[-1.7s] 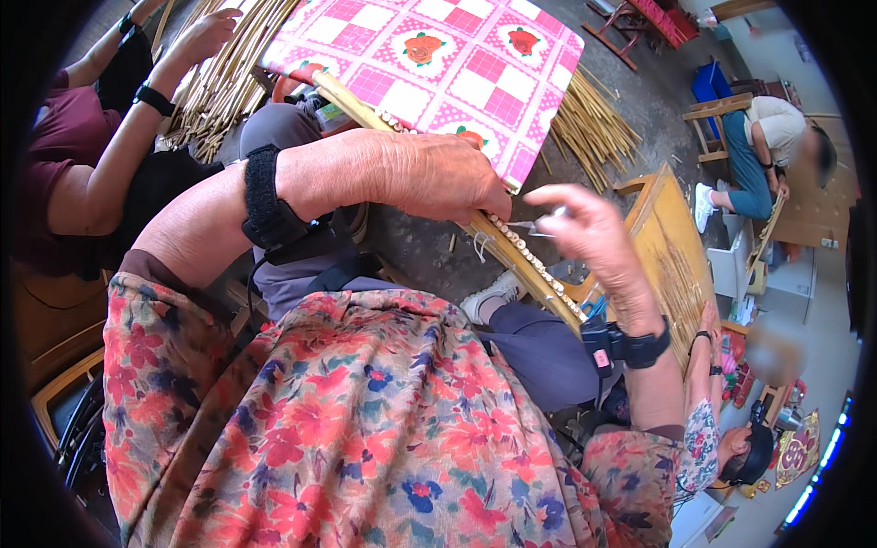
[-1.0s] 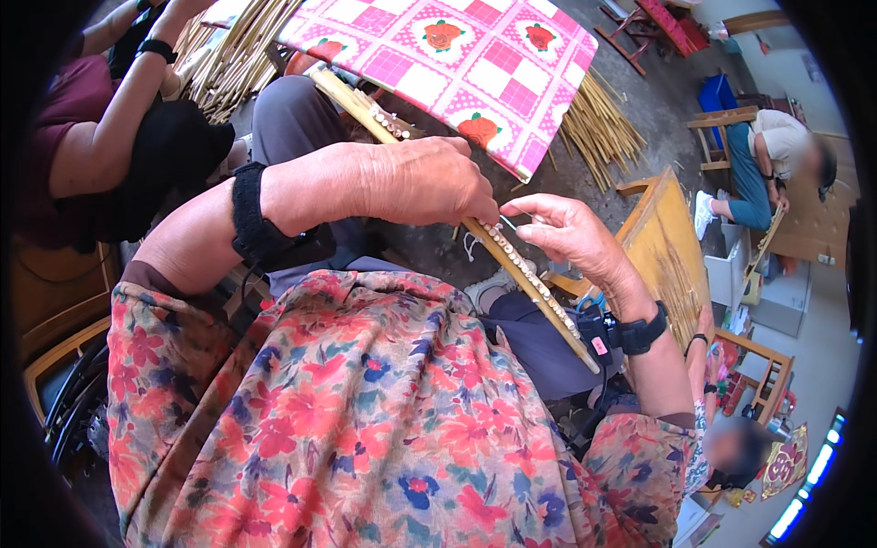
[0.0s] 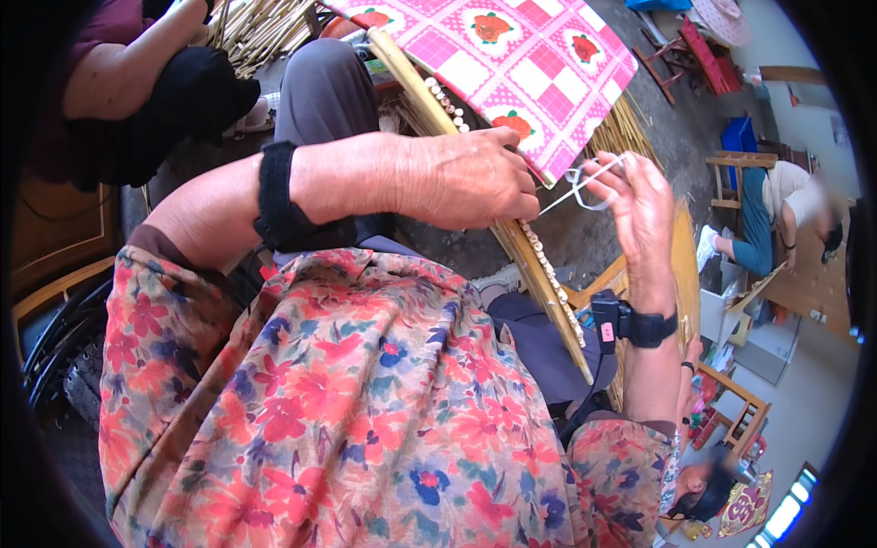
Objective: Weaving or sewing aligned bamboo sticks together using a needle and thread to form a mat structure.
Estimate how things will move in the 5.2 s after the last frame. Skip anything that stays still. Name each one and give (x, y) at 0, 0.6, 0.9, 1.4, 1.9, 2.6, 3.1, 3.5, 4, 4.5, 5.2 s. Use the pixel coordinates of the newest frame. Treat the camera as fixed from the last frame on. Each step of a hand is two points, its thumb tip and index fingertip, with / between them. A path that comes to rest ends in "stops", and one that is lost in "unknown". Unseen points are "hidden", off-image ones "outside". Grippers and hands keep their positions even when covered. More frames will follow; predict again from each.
bamboo stick mat: (496, 212) (476, 185) (481, 178) (484, 199) (482, 198) (476, 199) (469, 194) (473, 195) (473, 194) (475, 187) (516, 194)
needle with white thread: (586, 186) (546, 180) (544, 160) (556, 217) (505, 259) (507, 249) (501, 247) (506, 247) (506, 247) (514, 240) (558, 207)
left hand: (492, 220)/(517, 211) (484, 247)/(520, 239) (476, 258)/(504, 248) (450, 253)/(493, 241) (435, 261)/(469, 253) (426, 268)/(464, 276) (429, 264)/(468, 276) (435, 268)/(473, 278) (436, 271)/(471, 278) (444, 264)/(476, 272) (523, 190)/(554, 187)
right hand: (623, 154)/(612, 153) (578, 126)/(571, 128) (576, 127)/(565, 132) (620, 193)/(607, 181) (524, 271)/(511, 264) (511, 282)/(511, 264) (506, 292)/(500, 269) (510, 288)/(504, 272) (510, 289)/(505, 270) (527, 286)/(520, 270) (565, 216)/(559, 201)

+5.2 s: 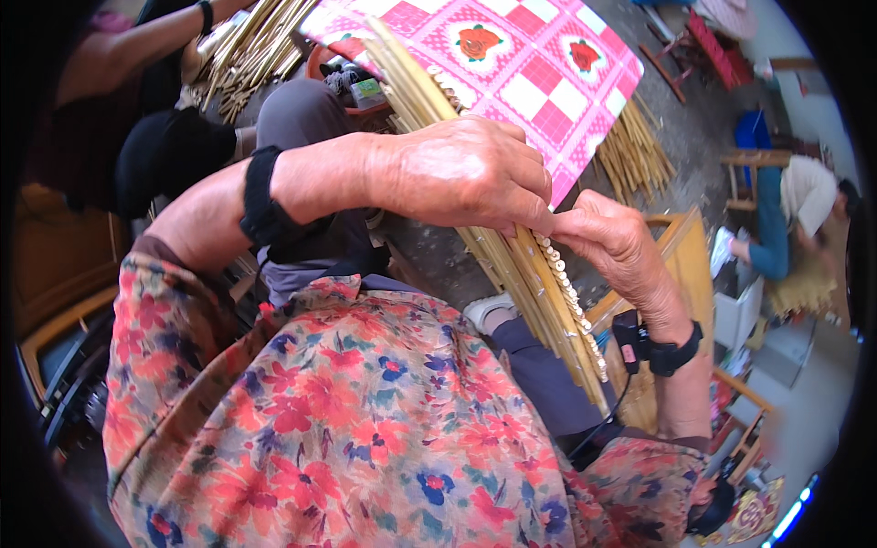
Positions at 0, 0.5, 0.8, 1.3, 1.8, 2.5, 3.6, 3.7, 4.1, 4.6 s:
bamboo stick mat: (504, 230) (493, 227) (482, 217) (477, 227) (476, 229) (493, 214) (503, 220) (499, 231) (510, 226) (523, 249)
needle with white thread: (551, 233) (567, 226) (568, 221) (562, 223) hidden hidden hidden hidden hidden hidden
left hand: (511, 225)/(542, 220) (513, 221)/(553, 212) (501, 195)/(535, 180) (499, 208)/(527, 191) (500, 208)/(532, 193) (526, 186)/(551, 168) (522, 220)/(545, 198) (515, 217)/(540, 197) (507, 209)/(532, 192) (524, 210)/(551, 189)
right hand: (558, 241)/(551, 227) (577, 227)/(563, 213) (588, 222)/(567, 208) (599, 228)/(568, 218) (595, 230)/(561, 220) (590, 210)/(576, 200) (571, 231)/(571, 227) (564, 233)/(562, 222) (547, 252)/(557, 203) (561, 247)/(574, 188)

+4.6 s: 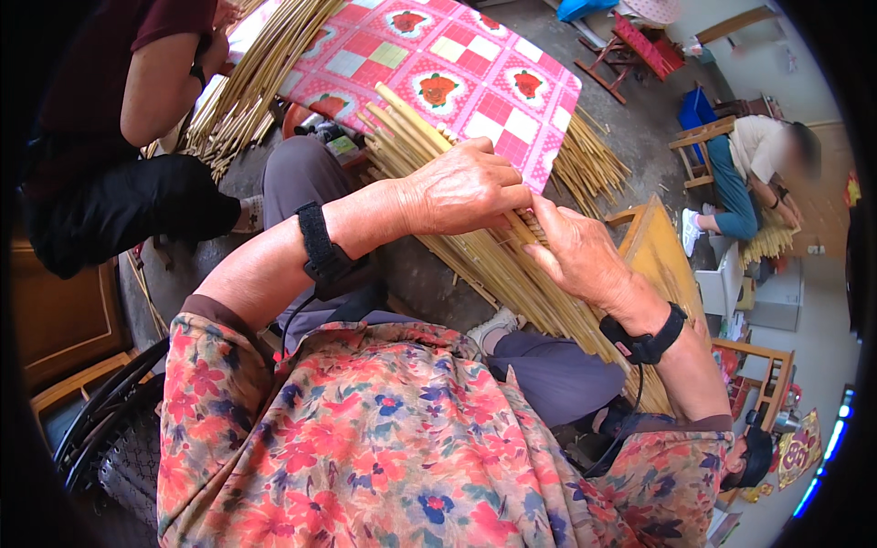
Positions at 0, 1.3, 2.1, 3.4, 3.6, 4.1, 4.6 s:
bamboo stick mat: (504, 253) (549, 241) (551, 249) (571, 258) (580, 263) (575, 272) (574, 270)
needle with white thread: hidden hidden hidden (560, 338) (562, 351) (554, 306) (560, 290)
left hand: (498, 222)/(516, 199) (547, 214)/(556, 197) (546, 220)/(544, 206) (553, 241)/(579, 208) (558, 253)/(594, 217) (560, 269)/(595, 223) (561, 264)/(567, 244)
right hand: (535, 245)/(535, 193) (561, 235)/(560, 238) (535, 267)/(534, 271) (618, 421)/(613, 427) (620, 425)/(617, 428) (588, 286)/(566, 284) (590, 281)/(565, 273)

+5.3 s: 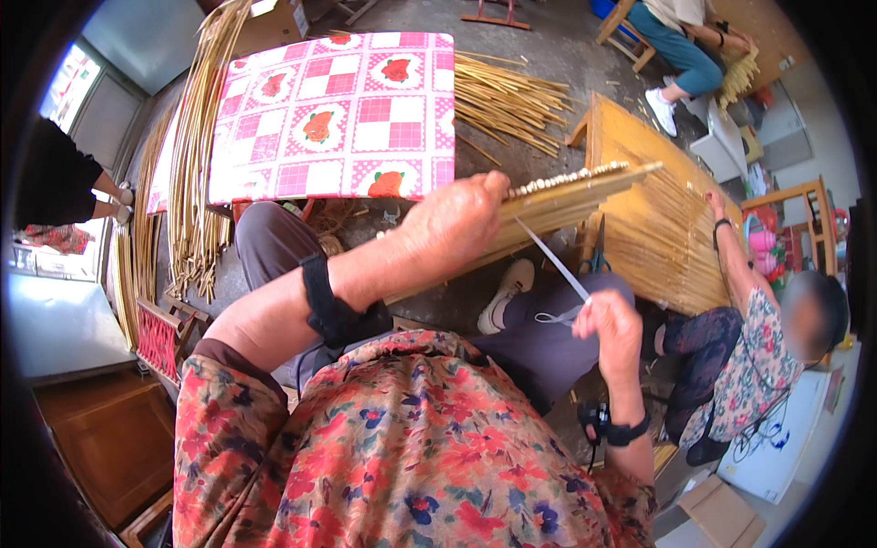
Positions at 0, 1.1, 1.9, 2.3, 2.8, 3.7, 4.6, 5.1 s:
bamboo stick mat: (504, 230) (499, 206) (493, 205) (493, 208) (498, 224) (474, 186) (479, 174) (480, 178)
needle with white thread: (565, 281) (524, 216) (615, 241) (528, 233) (626, 282) (487, 226) (478, 169) (476, 170)
left hand: (487, 209)/(494, 181) (482, 192)/(485, 165) (465, 204)/(475, 152) (460, 199)/(476, 147) (471, 205)/(491, 161) (446, 186)/(435, 156) (459, 186)/(456, 155) (456, 191)/(454, 158)
right hand: (599, 287)/(585, 294) (550, 226)/(524, 245) (679, 182)/(660, 177) (573, 210)/(549, 213) (729, 181)/(714, 178) (516, 209)/(499, 203) (490, 191)/(490, 178) (487, 188)/(485, 172)

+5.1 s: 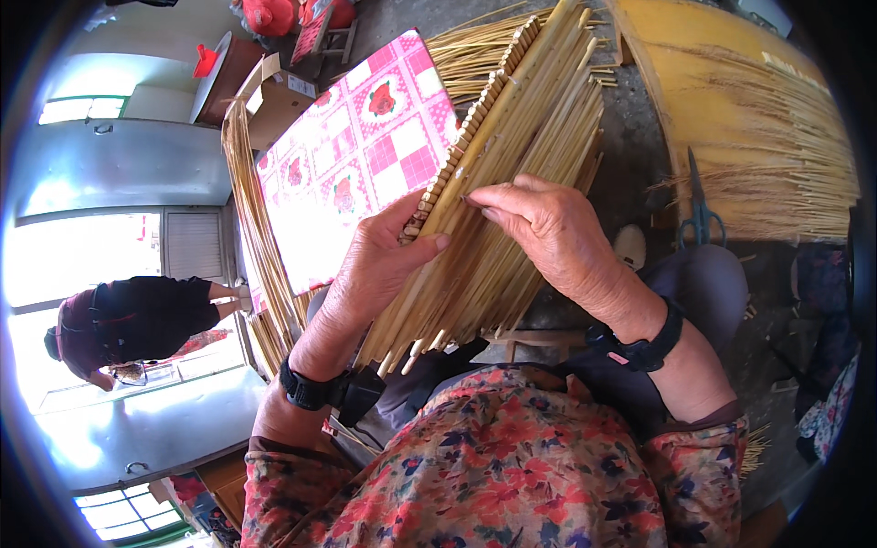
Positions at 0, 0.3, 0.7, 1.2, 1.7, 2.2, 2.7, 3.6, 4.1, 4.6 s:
bamboo stick mat: (482, 203) (481, 204) (485, 204) (538, 271) (542, 296) (541, 303) (543, 300) (573, 292) (527, 236) (523, 225)
needle with white thread: (469, 200) (465, 204) (469, 206) (558, 297) (612, 354) (616, 386) (615, 379) (585, 340) (542, 268) (511, 243)
left hand: (453, 239)/(446, 192) (444, 240)/(441, 193) (449, 243)/(443, 194) (512, 342)/(522, 266) (541, 389)/(553, 304) (545, 409)/(560, 316) (540, 408)/(564, 311) (522, 369)/(546, 282) (477, 296)/(474, 229) (465, 282)/(460, 216)
right hand: (491, 214)/(481, 196) (488, 215)/(476, 198) (500, 214)/(487, 202) (575, 309)/(564, 290) (627, 368)/(618, 349) (631, 384)/(621, 369) (621, 391)/(616, 368) (593, 363)/(579, 316) (567, 312)/(552, 272) (535, 279)/(521, 250)

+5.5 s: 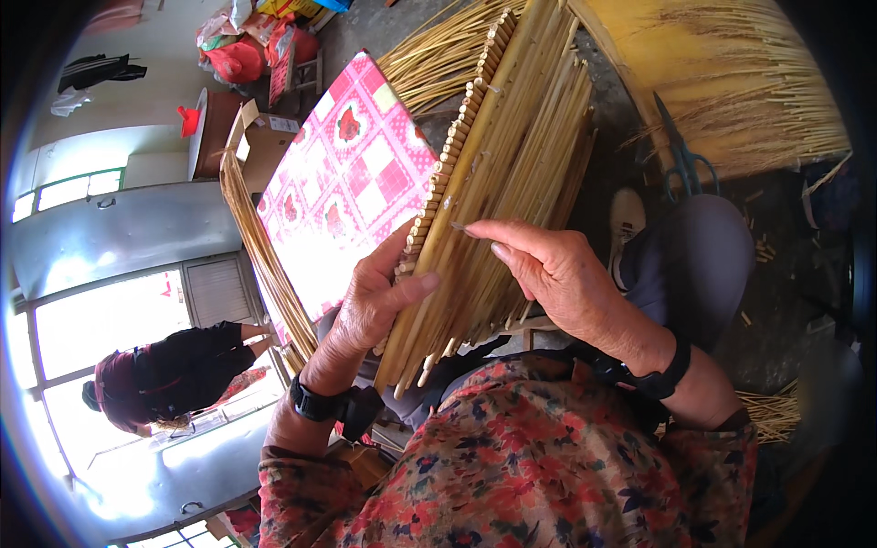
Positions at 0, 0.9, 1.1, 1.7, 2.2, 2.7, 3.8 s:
bamboo stick mat: (486, 203) (485, 202) (497, 208) (538, 232) (540, 255) (530, 263) (525, 270)
needle with white thread: (462, 229) (461, 228) (460, 227) (558, 270) (619, 313) (632, 324) (625, 323)
right hand: (497, 253)/(477, 230) (498, 252)/(476, 230) (498, 253)/(476, 231) (586, 296)/(575, 282) (632, 313)/(623, 300) (651, 323)/(634, 303) (632, 308)/(622, 291)

